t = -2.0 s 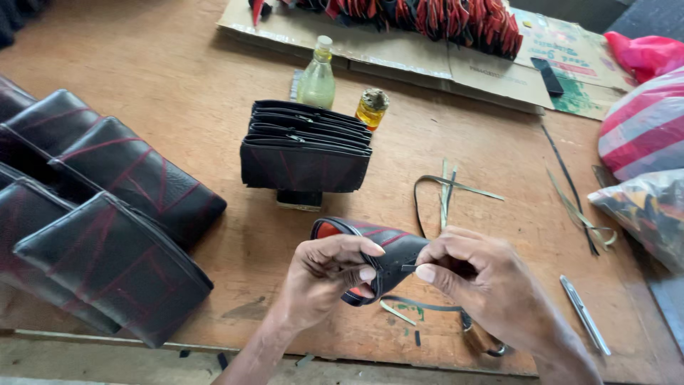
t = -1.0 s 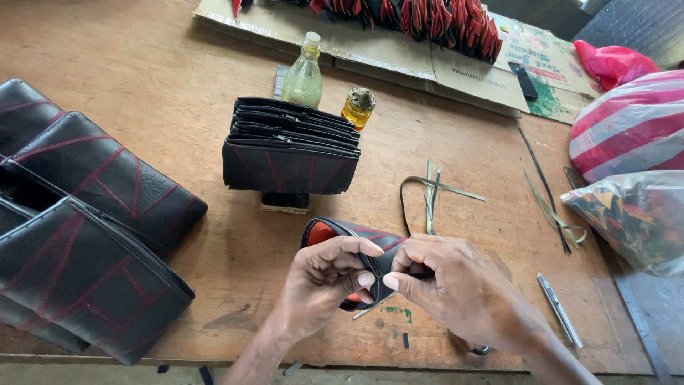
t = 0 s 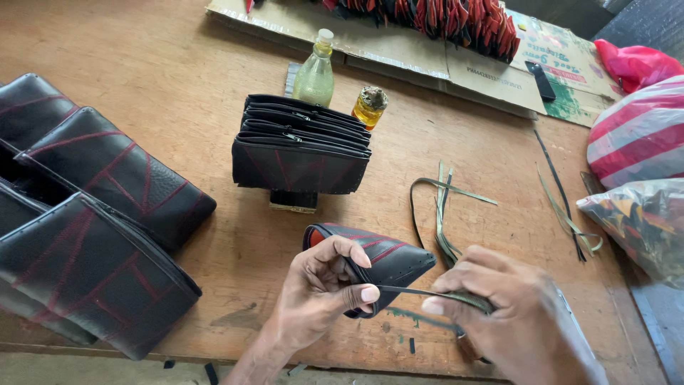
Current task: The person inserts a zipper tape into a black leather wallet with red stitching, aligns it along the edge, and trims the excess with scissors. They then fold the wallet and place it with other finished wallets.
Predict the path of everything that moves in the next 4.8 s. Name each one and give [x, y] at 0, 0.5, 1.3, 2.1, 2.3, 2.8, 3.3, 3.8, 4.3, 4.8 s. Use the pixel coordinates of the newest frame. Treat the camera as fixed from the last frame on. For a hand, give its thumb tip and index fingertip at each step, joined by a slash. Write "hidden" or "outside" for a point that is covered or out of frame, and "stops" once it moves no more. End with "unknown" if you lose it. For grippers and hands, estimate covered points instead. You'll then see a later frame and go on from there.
black leather wallet with red stitching: [374, 265] [371, 270] [365, 267] stops
thin black strip with pale green underside: [433, 293] [433, 271] [431, 265] [431, 250] [430, 250] [427, 265] [428, 257] [426, 267] [427, 257] [428, 289]
left hand: [374, 291]/[363, 266] [374, 306]/[361, 265] [364, 293]/[348, 262] [356, 289]/[349, 265] [359, 296]/[356, 269] [374, 289]/[363, 268] [370, 292]/[359, 278] [370, 295]/[358, 281] [372, 296]/[343, 280] [388, 285]/[349, 289]
right hand: [430, 306]/[436, 295] [434, 279]/[428, 268] [446, 266]/[439, 257] [432, 255]/[429, 250] [432, 255]/[429, 253] [435, 263]/[434, 257] [428, 260]/[426, 257] [432, 268]/[429, 261] [425, 259]/[422, 260] [429, 280]/[432, 274]

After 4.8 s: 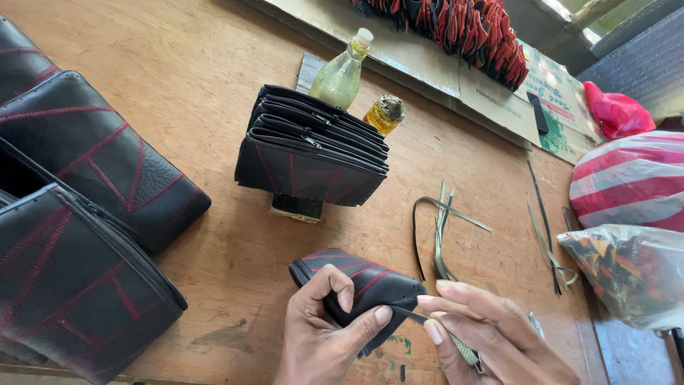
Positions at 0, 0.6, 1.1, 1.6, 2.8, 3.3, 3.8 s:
black leather wallet with red stitching: [361, 289] [352, 291] [349, 289] [347, 289] [350, 289] [339, 288] [337, 292]
thin black strip with pale green underside: [433, 323] [428, 291] [425, 280] [422, 299] [429, 284] [416, 269] [402, 282]
left hand: [384, 309]/[344, 310] [371, 306]/[330, 308] [366, 304]/[325, 306] [367, 305]/[326, 307] [369, 304]/[331, 312] [357, 307]/[319, 301] [340, 317]/[314, 286]
right hand: [434, 313]/[438, 307] [423, 290]/[422, 288] [419, 279]/[418, 280] [419, 295]/[422, 292] [424, 285]/[421, 287] [398, 283]/[396, 277] [354, 306]/[383, 275]

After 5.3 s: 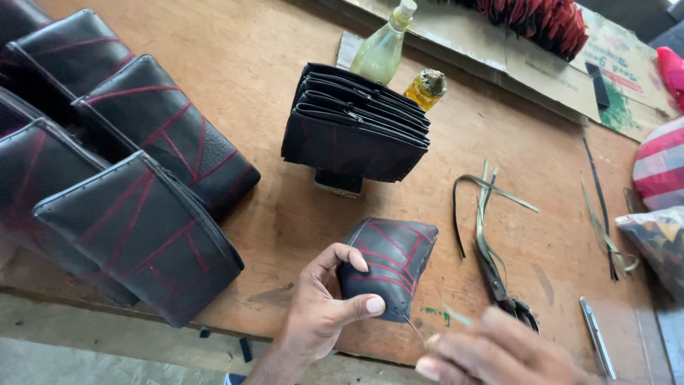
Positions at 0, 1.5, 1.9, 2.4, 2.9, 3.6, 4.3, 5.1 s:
thin black strip with pale green underside: [425, 338] [398, 327] [383, 358] [378, 355] [374, 363] [406, 340] [392, 331] [403, 348]
left hand: [379, 306]/[360, 270] [371, 316]/[350, 274] [369, 321]/[350, 276] [377, 326]/[355, 279] [380, 327]/[357, 284] [363, 329]/[341, 281] [372, 342]/[375, 299] [359, 337]/[364, 298]
right hand: [426, 352]/[434, 333] [391, 324]/[401, 307] [404, 364]/[407, 351] [400, 330]/[403, 313] [397, 330]/[395, 299] [397, 305]/[397, 289] [411, 330]/[419, 324] [401, 305]/[397, 316]

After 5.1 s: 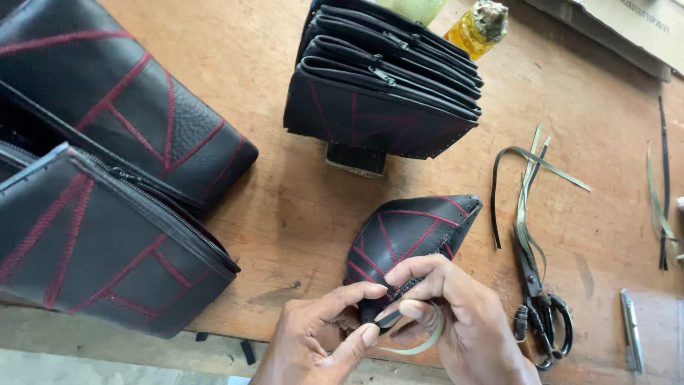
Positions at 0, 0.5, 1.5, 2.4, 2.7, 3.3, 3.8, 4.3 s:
black leather wallet with red stitching: [408, 244] [406, 241] [406, 240] [397, 244] [396, 245] [393, 244] [382, 255] [377, 280]
thin black strip with pale green underside: [419, 344] [428, 318] [433, 299] [443, 257] [447, 257] [435, 255] [413, 262] [396, 279]
left hand: [371, 331]/[378, 289] [368, 327]/[379, 289] [371, 316]/[378, 259] [374, 293]/[379, 235] [376, 294]/[377, 236] [373, 292]/[374, 233] [363, 298]/[362, 237] [380, 284]/[393, 196]
right hand: [420, 297]/[414, 308] [400, 290]/[413, 276] [402, 281]/[415, 268] [421, 249]/[430, 235] [421, 249]/[430, 235] [415, 246]/[424, 234] [398, 255]/[411, 247] [387, 268]/[397, 256]

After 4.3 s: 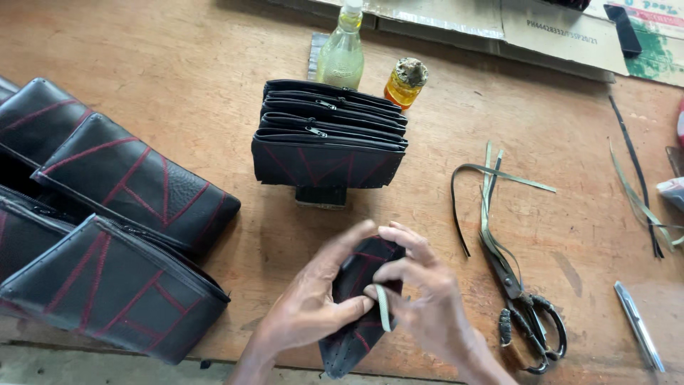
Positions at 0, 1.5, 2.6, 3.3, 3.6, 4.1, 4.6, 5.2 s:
black leather wallet with red stitching: [361, 299] [372, 301] [374, 300] [377, 298] [379, 296] [385, 297] [387, 296] [375, 307]
thin black strip with pale green underside: [382, 297] [421, 254] [425, 254] [423, 254] [426, 255] [436, 252] [438, 251] [419, 232]
left hand: [365, 304]/[364, 223] [378, 290]/[377, 232] [382, 297]/[377, 233] [384, 283]/[388, 226] [385, 284]/[389, 226] [392, 282]/[395, 225] [395, 280]/[395, 225] [385, 280]/[385, 248]
right hand: [373, 288]/[379, 276] [401, 242]/[400, 235] [404, 243]/[407, 235] [405, 244]/[409, 235] [408, 241]/[413, 233] [416, 240]/[421, 229] [416, 240]/[421, 231] [419, 224]/[422, 219]

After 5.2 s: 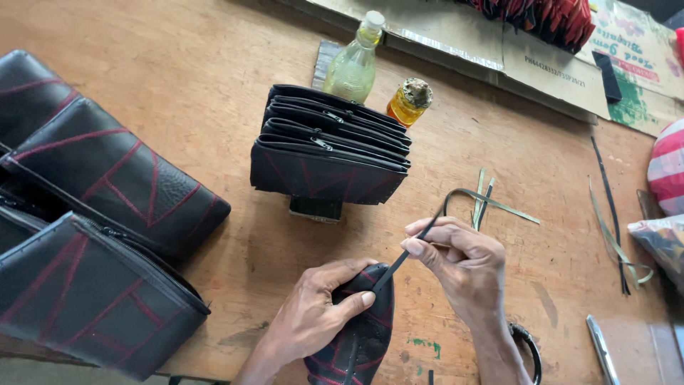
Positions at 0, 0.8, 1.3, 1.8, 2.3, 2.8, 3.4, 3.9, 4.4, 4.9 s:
black leather wallet with red stitching: [358, 326] [352, 324] [341, 342] [339, 346] [377, 290] [384, 284] [356, 302] [322, 306] [323, 317] [317, 315]
thin black strip with pale green underside: [408, 252] [374, 241] [361, 251] [360, 257] [377, 214] [371, 215] [417, 289] [360, 307] [361, 356] [361, 363]
left hand: [371, 299]/[373, 266] [364, 299]/[365, 266] [370, 281]/[349, 254] outside/[300, 292] [380, 334]/[375, 250] [402, 330]/[394, 259] [368, 321]/[387, 278] [350, 342]/[355, 305] [360, 356]/[350, 336] [360, 362]/[354, 330]
right hand: [410, 245]/[413, 239] [371, 240]/[366, 239] [373, 293]/[358, 273] [358, 335]/[358, 263] [392, 317]/[388, 267] [359, 328]/[358, 298] [384, 308]/[382, 278] [348, 360]/[349, 308] [365, 371]/[389, 362] [364, 369]/[389, 371]

